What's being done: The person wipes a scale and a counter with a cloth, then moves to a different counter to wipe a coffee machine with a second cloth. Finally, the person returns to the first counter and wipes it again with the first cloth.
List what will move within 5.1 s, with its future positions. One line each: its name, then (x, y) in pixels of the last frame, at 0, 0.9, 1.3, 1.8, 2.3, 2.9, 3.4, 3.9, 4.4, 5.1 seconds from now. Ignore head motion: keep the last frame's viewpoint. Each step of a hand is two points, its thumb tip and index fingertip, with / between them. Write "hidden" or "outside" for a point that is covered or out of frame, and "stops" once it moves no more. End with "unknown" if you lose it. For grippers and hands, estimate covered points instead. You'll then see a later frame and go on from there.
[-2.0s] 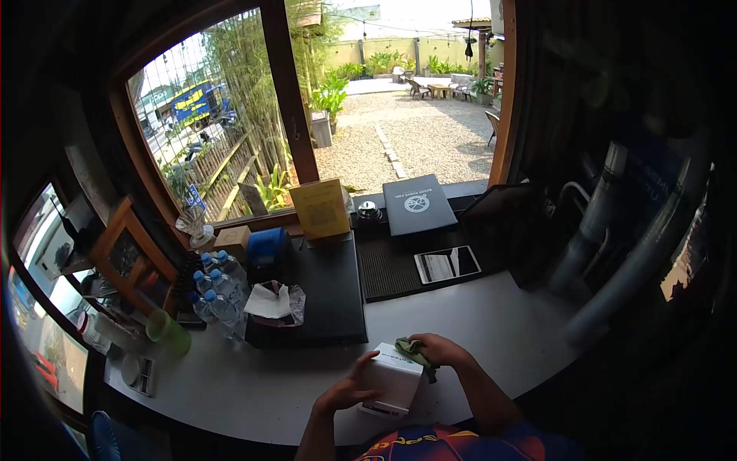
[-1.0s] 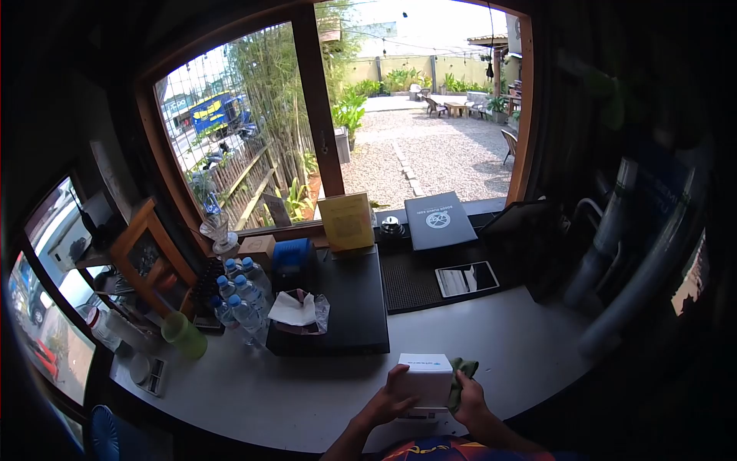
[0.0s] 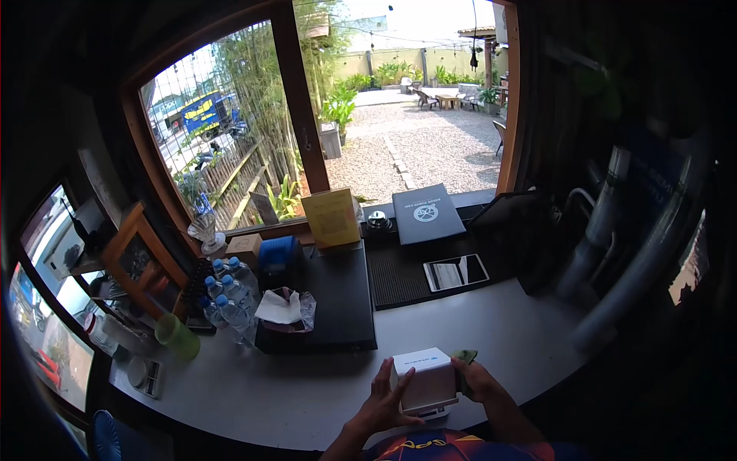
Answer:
white tablet stand: (425, 381) (419, 378) (415, 379) (418, 376) (415, 376) (415, 376) (409, 371) (411, 373) (422, 366) (426, 362)
green cloth: (464, 361) (457, 352) (457, 347) (399, 404) (424, 414) (462, 370) (404, 396) (405, 396) (403, 395) (413, 387)
left hand: (422, 415)/(414, 370) (390, 358)/(395, 351) (390, 362)/(396, 354) (397, 376)/(398, 367) (397, 377)/(399, 364) (396, 374)/(395, 363) (386, 373)/(385, 363) (395, 376)/(385, 362) (400, 388)/(387, 372) (402, 400)/(383, 375)
right hand: (454, 357)/(443, 363) (452, 346)/(441, 349) (460, 357)/(454, 350) (410, 404)/(406, 391) (426, 417)/(420, 404) (459, 384)/(451, 374) (406, 413)/(396, 407) (403, 422)/(396, 418) (423, 393)/(417, 385) (406, 415)/(400, 400)

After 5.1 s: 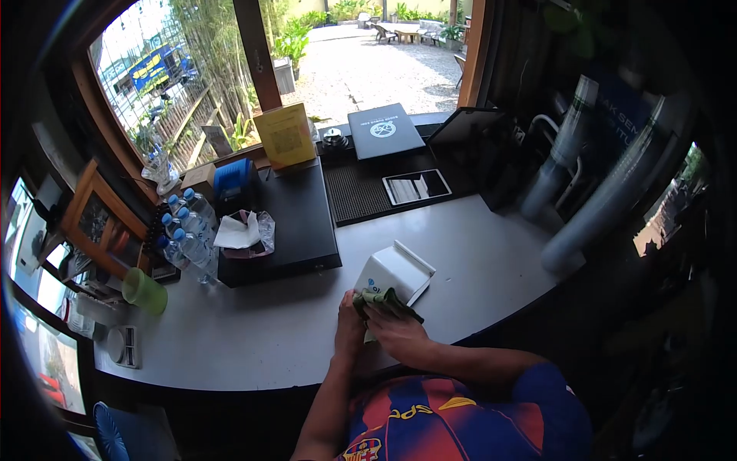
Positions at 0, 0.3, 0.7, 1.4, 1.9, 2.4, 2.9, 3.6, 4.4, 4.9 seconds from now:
white tablet stand: (394, 277) (387, 296) (387, 286) (393, 286) (391, 290) stops
green cloth: (383, 302) (373, 268) (403, 266) (456, 257) (449, 215) (287, 190) (309, 219) (272, 202) (254, 173) (254, 194)
pink plastic tissue pack: (245, 234) (245, 234) (245, 234) (245, 234) (245, 234) (245, 234) (227, 243) (230, 254) stops
left hand: (374, 320)/(351, 293) (389, 328)/(352, 289) (389, 329)/(353, 291) (351, 315)/(348, 293) (356, 309)/(351, 294) (366, 310)/(359, 297) (263, 258)/(241, 248) (260, 280)/(238, 284) (260, 277)/(241, 279) (260, 277)/(241, 279)
right hand: (380, 334)/(372, 317) (383, 277)/(376, 260) (418, 275)/(409, 267) (456, 274)/(463, 258) (453, 221)/(451, 217) (299, 186)/(290, 179) (323, 218)/(308, 214) (287, 203)/(273, 203) (256, 178)/(250, 167) (266, 202)/(251, 200)

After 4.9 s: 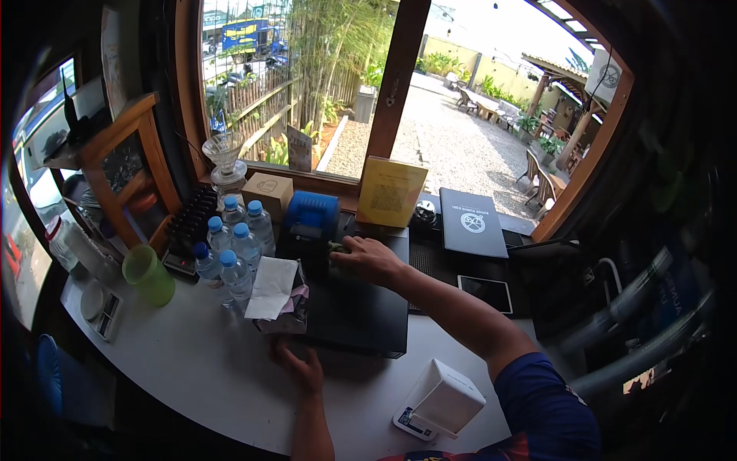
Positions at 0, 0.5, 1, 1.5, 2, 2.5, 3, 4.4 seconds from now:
green cloth: (339, 250) (360, 215) (337, 261) (332, 260) (303, 238) (358, 222) (284, 245) (302, 227)
right hand: (349, 265)/(333, 256) (369, 225)/(357, 211) (349, 274)/(332, 264) (348, 273)/(328, 261) (312, 241)/(310, 234) (314, 229)/(315, 225) (293, 244)/(284, 241) (308, 238)/(299, 228)

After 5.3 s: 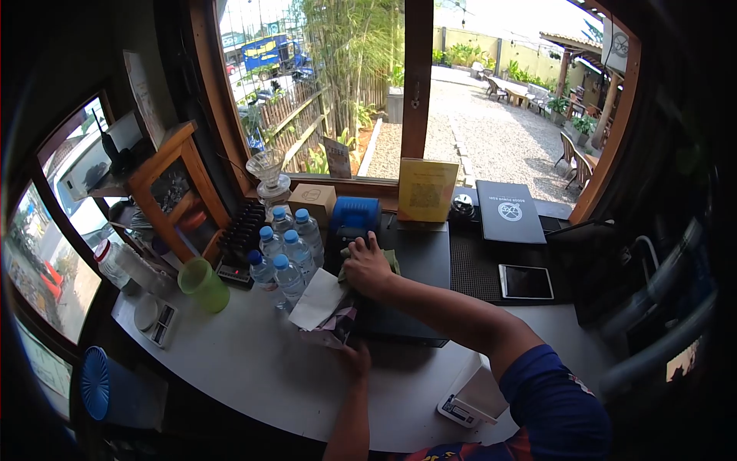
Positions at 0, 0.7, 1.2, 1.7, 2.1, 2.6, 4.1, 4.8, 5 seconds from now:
white tablet stand: (476, 399) (476, 399) (476, 399) (476, 399) (476, 399) (476, 399) (518, 348) stops
green cloth: (368, 264) (390, 226) (409, 275) (541, 329) (542, 374) (543, 370) (559, 359) (520, 346) (524, 336)
pink plastic tissue pack: (325, 310) (326, 311) (322, 313) (317, 319) (342, 299) stops
left hand: (355, 339)/(331, 331) (351, 340)/(339, 333) (332, 350)/(320, 342) (304, 353)/(300, 334) (337, 329)/(337, 321) (466, 407)/(450, 384) (531, 351)/(514, 325) stops
right hand: (352, 271)/(354, 266) (388, 221)/(384, 215) (408, 277)/(397, 269) (542, 321)/(538, 316) (549, 366)/(554, 360) (550, 365)/(554, 358) (560, 362)/(563, 359) (507, 353)/(501, 352) (512, 338)/(509, 336)

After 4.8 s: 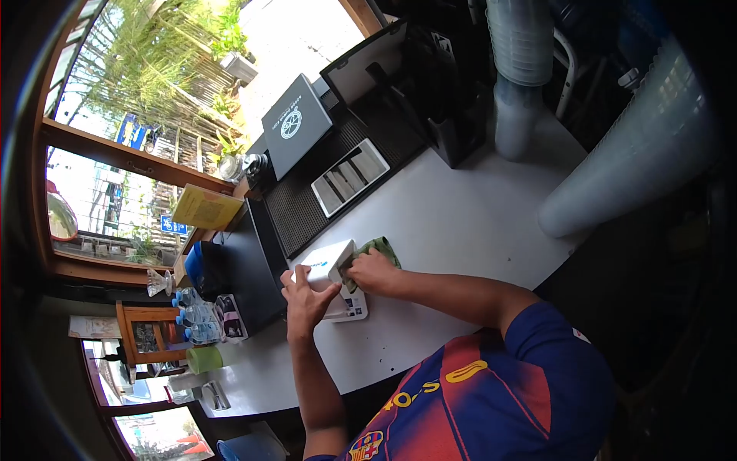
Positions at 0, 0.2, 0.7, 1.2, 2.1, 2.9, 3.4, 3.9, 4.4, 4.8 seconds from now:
white tablet stand: (334, 278) (337, 277) (336, 279) (350, 288) (349, 278) (350, 275) (350, 289) (333, 312) (296, 338) (190, 331)
green cloth: (377, 254) (374, 240) (372, 242) (407, 295) (366, 308) (360, 314) (458, 244) (369, 304) (301, 353) (244, 308)
left hand: (338, 287)/(308, 272) (340, 285)/(309, 270) (340, 281)/(308, 268) (337, 274)/(308, 274) (327, 268)/(321, 284) (327, 263)/(314, 277) (331, 287)/(310, 268) (305, 320)/(299, 304) (285, 363)/(287, 344) (178, 350)/(173, 329)
right hand: (357, 276)/(356, 275) (352, 258)/(352, 256) (353, 262)/(352, 259) (406, 294)/(393, 277) (351, 329)/(343, 323) (361, 325)/(355, 320) (459, 249)/(457, 230) (350, 310)/(359, 307) (281, 349)/(288, 338) (238, 295)/(242, 286)

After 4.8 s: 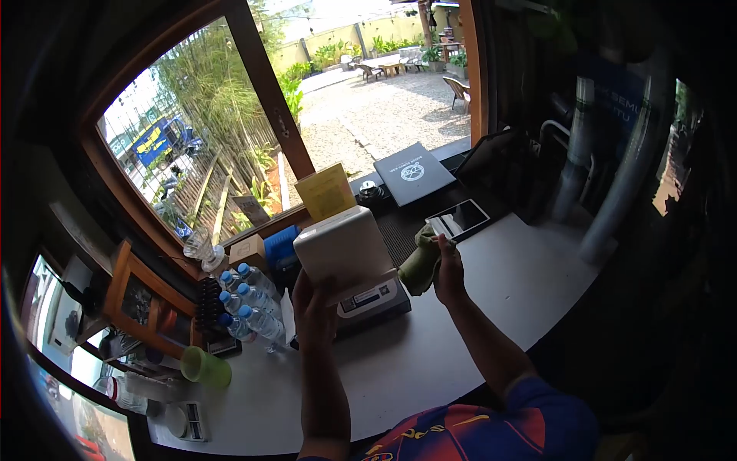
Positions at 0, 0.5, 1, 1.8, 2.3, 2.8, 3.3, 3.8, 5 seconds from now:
white tablet stand: (351, 265) (298, 359) (292, 415) (276, 411) (275, 410) (273, 412) (257, 436) outside (259, 446)
green cloth: (420, 262) (353, 236) (369, 299) (309, 276) (300, 253) (301, 304) (304, 350) (284, 352) (275, 383)
pink plastic tissue pack: (309, 313) (309, 313) (309, 313) (310, 325) (304, 316) (309, 314) (267, 375) (250, 361) (245, 369)
left hand: (326, 280)/(323, 256) (255, 392)/(249, 365) (270, 436)/(272, 420) (256, 426)/(259, 410) (257, 422)/(258, 408) (255, 424)/(254, 410) (244, 457)/(237, 442) outside outside/(237, 456)
right hand: (443, 234)/(426, 240) (349, 260)/(346, 244) (362, 287)/(372, 289) (293, 314)/(294, 311) (289, 289)/(290, 289) (325, 323)/(305, 310) (278, 378)/(272, 374) (256, 362)/(257, 361) (252, 398)/(246, 391)

